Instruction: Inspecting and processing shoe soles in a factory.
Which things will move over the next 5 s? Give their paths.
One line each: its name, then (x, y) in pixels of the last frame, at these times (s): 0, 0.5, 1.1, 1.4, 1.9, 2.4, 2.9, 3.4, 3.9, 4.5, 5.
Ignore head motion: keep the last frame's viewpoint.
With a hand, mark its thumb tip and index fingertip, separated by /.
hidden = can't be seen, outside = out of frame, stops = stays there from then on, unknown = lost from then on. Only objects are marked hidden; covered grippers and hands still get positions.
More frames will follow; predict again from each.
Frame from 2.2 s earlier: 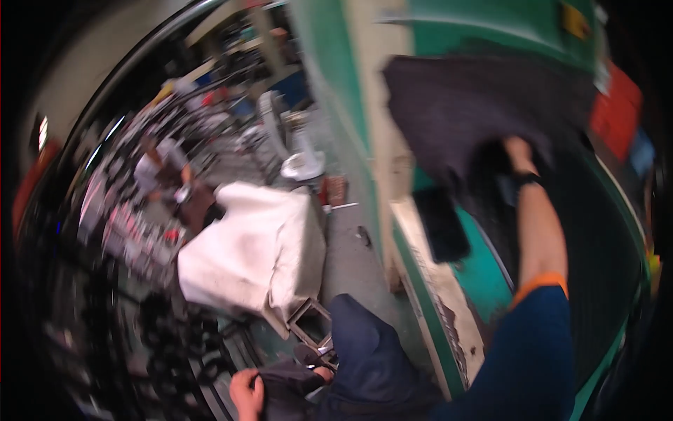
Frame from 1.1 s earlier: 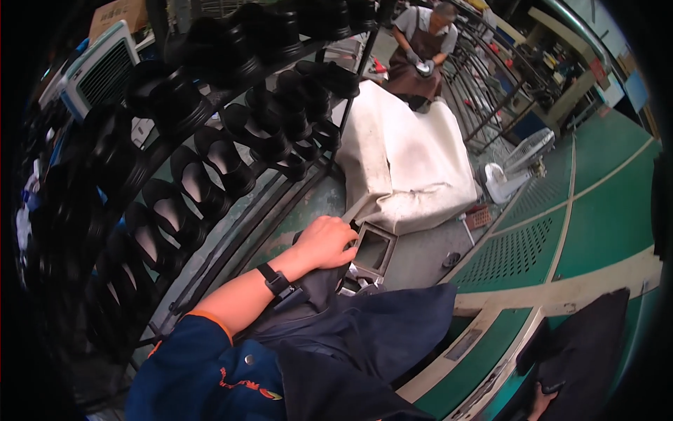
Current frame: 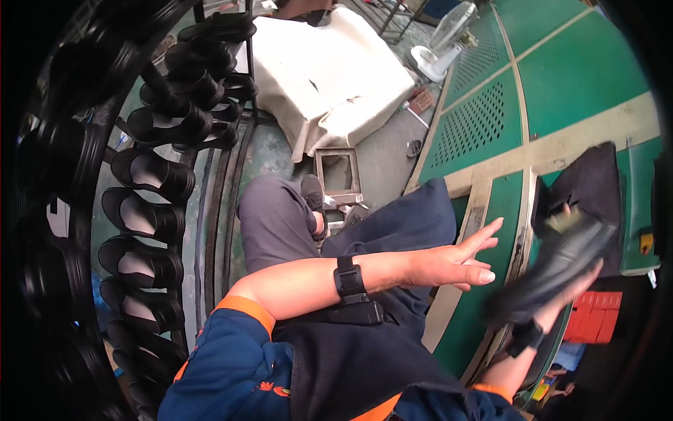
black slip-on shoe: (552, 268) (374, 253) (365, 249) (357, 253) (354, 249) (353, 251) (349, 251) (349, 243) (361, 249) stops
pale green shoe last: (565, 219) (361, 224) (354, 217) hidden hidden hidden hidden hidden hidden (359, 220) (355, 221)
left hand: (480, 283)/(485, 222) (361, 238)/(385, 253) (357, 246)/(352, 237) (364, 200)/(354, 189) (361, 207)/(359, 200) (362, 206)/(360, 192) (353, 208)/(357, 204) (345, 209)/(347, 203) (363, 207)/(355, 197) (364, 205)/(363, 198) (359, 211)/(363, 203)
right hand: (609, 268)/(605, 227) (412, 201)/(401, 202) (401, 196)/(392, 201) (395, 198)/(384, 202) (387, 202)/(371, 206) (383, 206)/(365, 206) (382, 207)/(366, 208) (380, 206)/(367, 210) (387, 208)/(369, 208) stops

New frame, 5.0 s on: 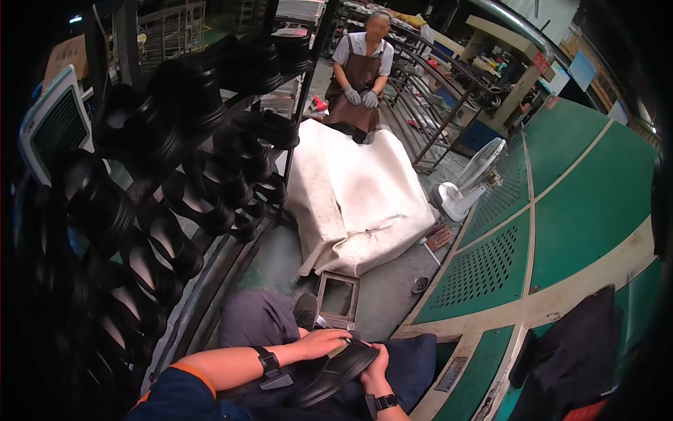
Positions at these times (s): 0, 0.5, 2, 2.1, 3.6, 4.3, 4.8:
black slip-on shoe: (334, 373) (333, 381) (321, 382) (319, 382) (338, 363) (324, 368) (323, 372)
left hand: (343, 342)/(350, 335) (337, 338)/(346, 336) (350, 326)/(358, 332) (349, 326)/(357, 333) (300, 354)/(332, 360) (283, 374)/(312, 384) (283, 380)/(312, 387)
right hand: (375, 344)/(359, 339) (378, 348)/(365, 344) (351, 337)/(340, 335) (350, 338)/(340, 336) (388, 327)/(377, 311) (371, 330)/(364, 314) (369, 332)/(360, 316)

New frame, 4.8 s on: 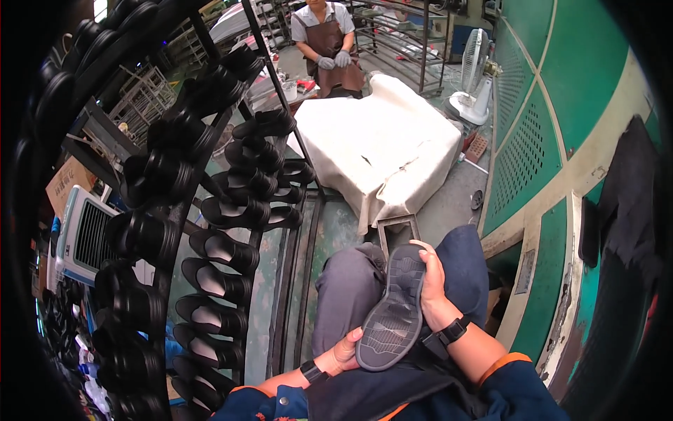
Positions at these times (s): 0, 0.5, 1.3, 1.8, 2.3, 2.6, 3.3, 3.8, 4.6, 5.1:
black slip-on shoe: (393, 308) (391, 311) (320, 239) (291, 289) (273, 277) (265, 266) hidden hidden hidden (276, 271)
pale green shoe last: hidden hidden (401, 217) (368, 143) (368, 143) (368, 143) (368, 143) hidden hidden hidden
left hand: (358, 329)/(391, 328) (356, 350)/(387, 331) (304, 306)/(332, 268) (292, 308)/(277, 286) (293, 281)/(290, 277) (297, 275)/(285, 260) (323, 253)/(327, 245) (348, 245)/(346, 238) (373, 252)/(367, 246) (351, 257)/(343, 252)
right hand: (423, 254)/(410, 242) (436, 239)/(407, 239) (444, 241)/(413, 231) (304, 260)/(290, 264) (325, 294)/(316, 292) (323, 290)/(314, 291) (589, 172)/(572, 161) (618, 199)/(623, 195) (612, 201)/(614, 189) (602, 326)/(622, 301)

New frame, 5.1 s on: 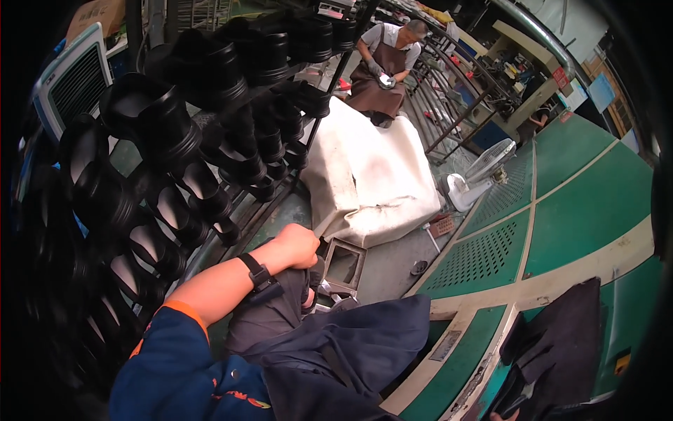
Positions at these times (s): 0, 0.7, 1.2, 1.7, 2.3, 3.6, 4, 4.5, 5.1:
black slip-on shoe: (510, 393) (463, 377) (406, 351) (344, 327) (327, 326) (319, 334) (332, 326) (345, 321) (351, 325)
left hand: (310, 259)/(304, 250) (365, 291)/(378, 284) (399, 335)/(410, 334) (339, 311)/(349, 325) (359, 264)/(355, 256) (360, 290)/(369, 299) (365, 279)/(374, 289) (331, 303)/(352, 322) (324, 318)/(352, 337)
right hand: (493, 415)/(517, 403) (536, 401)/(532, 397) (477, 332)/(462, 320) (398, 301)/(385, 296) (369, 288)/(355, 283) (362, 302)/(350, 293) (381, 288)/(364, 285) (410, 276)/(384, 270) (410, 274)/(387, 267)

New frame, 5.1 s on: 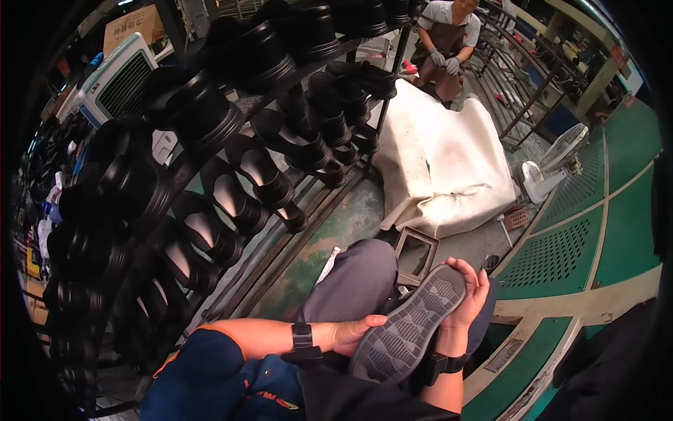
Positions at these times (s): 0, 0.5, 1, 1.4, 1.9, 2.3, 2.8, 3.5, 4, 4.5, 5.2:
black slip-on shoe: (291, 216) (291, 216) (291, 216) (291, 216) (291, 216) (290, 213) (288, 209) (293, 214) (294, 205) (293, 199) hidden
black slip-on shoe: (410, 326) (426, 349) (564, 285) (543, 200) (429, 216) (318, 188) (326, 182) (326, 182) (326, 182) (326, 182) hidden
pale green shoe last: hidden hidden (472, 232) (481, 158) (481, 158) (481, 158) hidden hidden hidden hidden hidden
left hand: (383, 316)/(410, 337) (404, 347)/(431, 337) (307, 269)/(369, 201) (381, 251)/(380, 167) (403, 220)/(401, 217) (314, 217)/(303, 196) (299, 231)/(297, 207) (310, 226)/(303, 221) (302, 225)/(295, 219) (342, 207)/(338, 199) (382, 226)/(382, 224)
right hand: (480, 273)/(457, 263) (457, 296)/(452, 281) (480, 265)/(463, 235) (475, 220)/(431, 210) (451, 216)/(430, 211) (460, 221)/(439, 218) (448, 225)/(434, 222) (422, 238)/(418, 232) (416, 243)/(414, 236) (419, 241)/(419, 234) (487, 235)/(480, 224)

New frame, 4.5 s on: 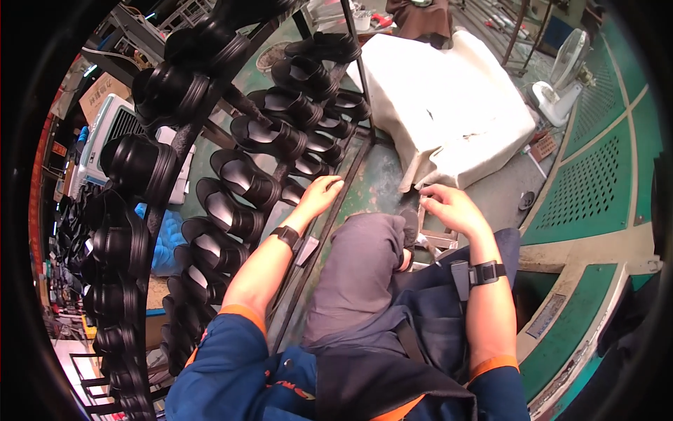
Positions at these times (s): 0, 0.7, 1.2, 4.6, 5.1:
black slip-on shoe: hidden hidden hidden (457, 293) (427, 293)
left hand: (342, 185)/(338, 177) (380, 196)/(382, 194) (367, 198)/(369, 194) (438, 275)/(452, 296) (434, 253)/(436, 240)
right hand: (424, 202)/(425, 193) (484, 187)/(477, 172) unknown

